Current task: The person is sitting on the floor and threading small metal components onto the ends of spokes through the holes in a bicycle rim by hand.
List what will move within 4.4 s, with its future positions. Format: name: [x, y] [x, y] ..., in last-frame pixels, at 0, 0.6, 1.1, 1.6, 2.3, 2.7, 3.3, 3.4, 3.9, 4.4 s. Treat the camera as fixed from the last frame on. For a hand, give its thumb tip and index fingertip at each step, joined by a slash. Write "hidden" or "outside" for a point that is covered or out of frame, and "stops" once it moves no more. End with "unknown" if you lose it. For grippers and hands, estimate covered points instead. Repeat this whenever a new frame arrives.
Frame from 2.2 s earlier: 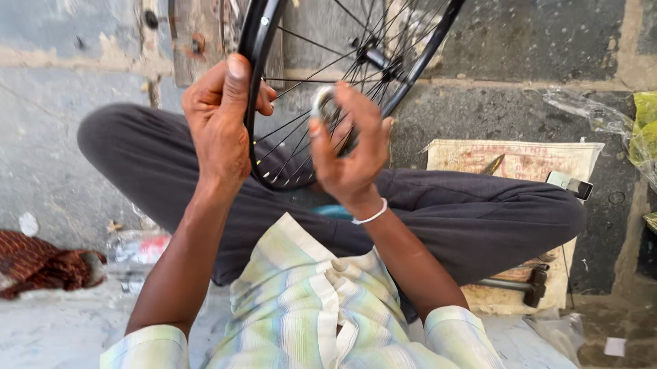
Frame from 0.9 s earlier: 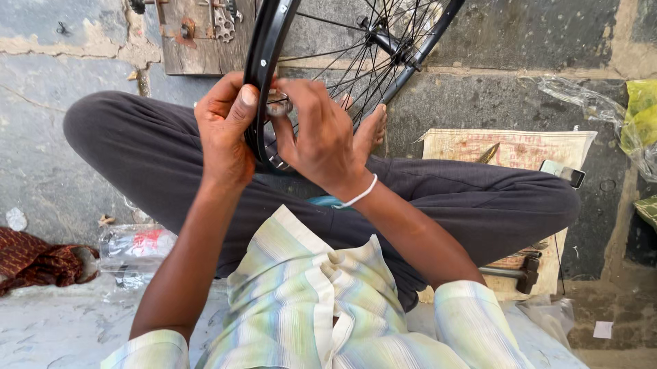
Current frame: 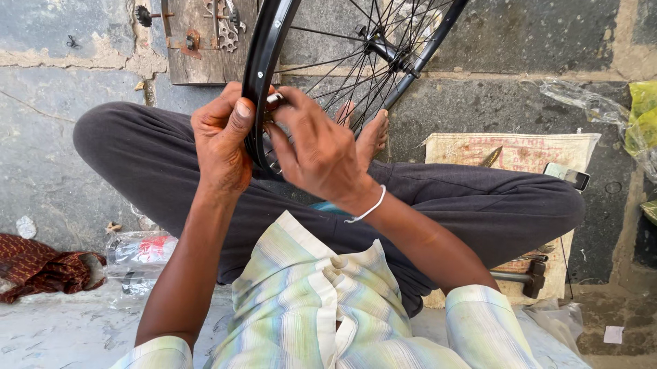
black spoked bicycle wheel: [374, 49] [376, 52] [379, 47] [379, 52] [381, 53] [388, 57] [381, 52] [383, 51] [387, 50] [391, 52]
round silver spoke wrench: [274, 103] [280, 111] [280, 106] [277, 111] [281, 109] [286, 118] [270, 106] [277, 101] [272, 107] [271, 106]
left hand: [246, 113]/[264, 103] [250, 101]/[268, 106] [252, 106]/[261, 105] [252, 103]/[259, 97] [251, 109]/[259, 108] [239, 96]/[263, 100] [239, 100]/[247, 103] [236, 95]/[245, 103] [238, 103]/[247, 103] [241, 101]/[249, 103]
right hand: [274, 127]/[286, 117] [277, 121]/[284, 104] [286, 103]/[284, 91] [289, 110]/[286, 100] [280, 127]/[282, 91] [284, 138]/[294, 119] [289, 132]/[281, 94] [284, 124]/[281, 98] [277, 112]/[277, 70] [270, 134]/[270, 96]

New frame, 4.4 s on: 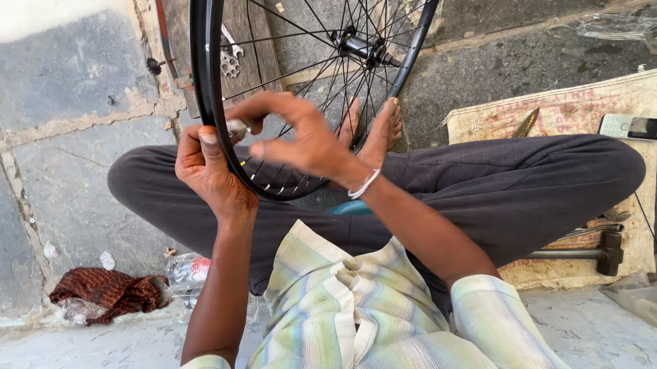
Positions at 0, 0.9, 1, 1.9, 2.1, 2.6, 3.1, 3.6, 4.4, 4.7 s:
black spoked bicycle wheel: [347, 47] [343, 55] [342, 54] [338, 62] [327, 64] [325, 57] [329, 55] [329, 60] stops
round silver spoke wrench: [237, 129] [243, 126] [240, 125] [243, 133] [243, 134] [275, 104] [240, 126] [236, 131] [239, 122] [243, 134]
left hand: [204, 132]/[219, 130] [216, 130]/[217, 106] [215, 127]/[218, 106] [199, 132]/[221, 123] [199, 94]/[229, 110] [211, 130]/[235, 135] [213, 132]/[224, 130] [209, 131]/[219, 129] [205, 123]/[221, 127] [206, 122]/[228, 115]
right hand: [243, 155]/[233, 120] [246, 145]/[248, 112] [246, 145]/[244, 105] [246, 152]/[245, 126] [245, 149]/[243, 126] [273, 130]/[279, 103] [247, 129]/[240, 106] [241, 127]/[233, 115] [236, 126]/[237, 107] [242, 136]/[243, 121]

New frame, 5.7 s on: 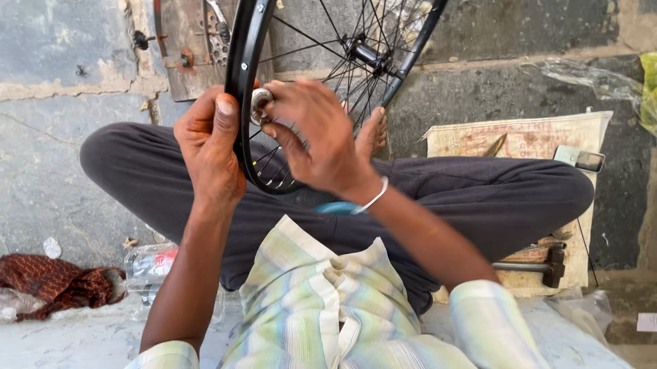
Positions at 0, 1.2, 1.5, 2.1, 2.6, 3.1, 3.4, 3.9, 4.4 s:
round silver spoke wrench: [261, 107] [269, 111] [275, 111] [270, 101] [276, 104] [282, 103] [281, 104] [241, 113] [251, 106]
left hand: [227, 106]/[248, 99] [240, 107]/[259, 100] [247, 104]/[255, 108] [239, 100]/[252, 111] [243, 108]/[259, 103] [243, 111]/[244, 85] [224, 77]/[249, 95] [208, 107]/[220, 110] [228, 110]/[240, 96]
right hand: [265, 132]/[266, 97] [263, 131]/[266, 107] [284, 120]/[289, 100] [270, 132]/[267, 93] [277, 125]/[278, 95] [282, 111]/[292, 86] [274, 125]/[283, 105] [258, 135]/[248, 95] [248, 122]/[265, 109]

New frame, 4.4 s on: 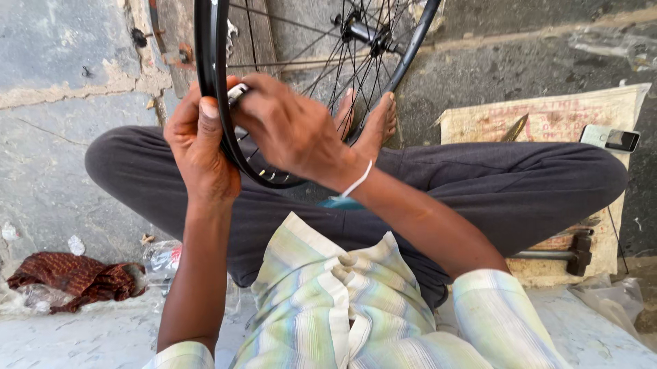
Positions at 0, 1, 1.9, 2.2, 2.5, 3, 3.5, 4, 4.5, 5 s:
round silver spoke wrench: [237, 95] [249, 93] [254, 110] [248, 108] [255, 109] [266, 114] [265, 105] [262, 107] [260, 96] [267, 103]
left hand: [214, 101]/[228, 84] [196, 94]/[229, 86] [214, 106]/[228, 105] [215, 105]/[227, 104] [223, 101]/[235, 108] [241, 116]/[255, 103] [231, 90]/[246, 99] [231, 104]/[250, 99] [226, 95]/[240, 106] [238, 104]/[253, 95]
right hand: [237, 112]/[252, 99] [246, 118]/[252, 97] [246, 124]/[247, 79] [251, 129]/[257, 92] [258, 137]/[255, 99] [267, 122]/[271, 106] [266, 118]/[272, 104] [262, 123]/[266, 107] [257, 130]/[256, 83] [271, 128]/[268, 90]

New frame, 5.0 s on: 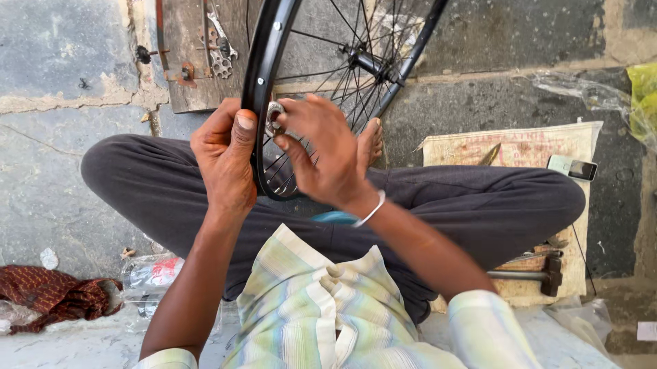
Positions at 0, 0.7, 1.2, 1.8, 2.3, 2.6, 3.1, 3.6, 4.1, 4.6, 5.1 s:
black spoked bicycle wheel: [359, 64] [360, 57] [361, 64] [361, 61] [366, 65] [364, 74] [373, 69] [373, 64] [370, 68] [369, 66] [369, 63]
round silver spoke wrench: [274, 119] [266, 118] [268, 127] [284, 95] [262, 114] [262, 123] [272, 117] [271, 112] [271, 113] [276, 112] [270, 107]
left hand: [247, 119]/[260, 111] [235, 118]/[253, 110] [238, 126]/[244, 124] [237, 107]/[251, 124] [234, 110]/[245, 113] [232, 117]/[248, 108] [239, 114]/[256, 106] [244, 117]/[260, 116] [241, 112]/[254, 111] [241, 106]/[250, 111] [236, 111]/[244, 125]
right hand: [276, 141]/[277, 107] [268, 140]/[276, 103] [266, 126]/[270, 117] [280, 125]/[289, 97] [270, 131]/[272, 112] [260, 135]/[272, 118] [267, 139]/[277, 118] [267, 140]/[273, 112] [268, 127]/[273, 103] [267, 125]/[274, 114] [257, 133]/[257, 98]

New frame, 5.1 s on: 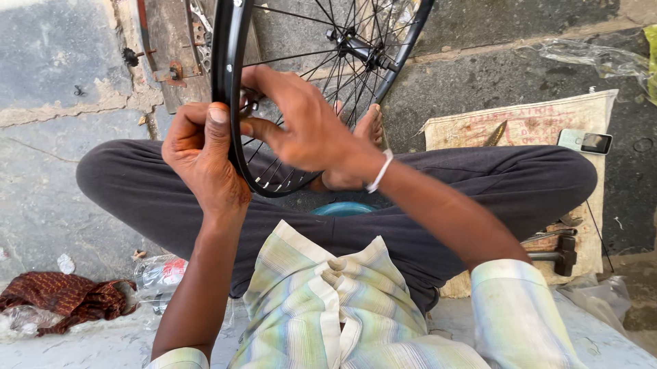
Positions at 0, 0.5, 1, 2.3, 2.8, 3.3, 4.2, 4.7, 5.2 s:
black spoked bicycle wheel: [347, 48] [343, 65] [341, 55] [340, 59] [337, 58] [333, 62] [335, 56] [350, 57] [350, 53]
round silver spoke wrench: [248, 101] [248, 114] [248, 104] [249, 111] [242, 106] [241, 108] [251, 104] [263, 105] [262, 103]
left hand: [212, 108]/[225, 122] [169, 92]/[221, 102] [209, 106]/[221, 109] [227, 107]/[244, 96] [215, 95]/[221, 94] [208, 103]/[230, 116] [219, 100]/[236, 111] [230, 96]/[246, 107] [238, 99]/[250, 107]
right hand: [238, 130]/[234, 93] [247, 134]/[255, 117] [262, 137]/[245, 90] [252, 124]/[259, 106] [241, 117]/[248, 94] [246, 132]/[243, 110] [258, 127]/[252, 95] [258, 127]/[263, 79] [263, 126]/[274, 99]

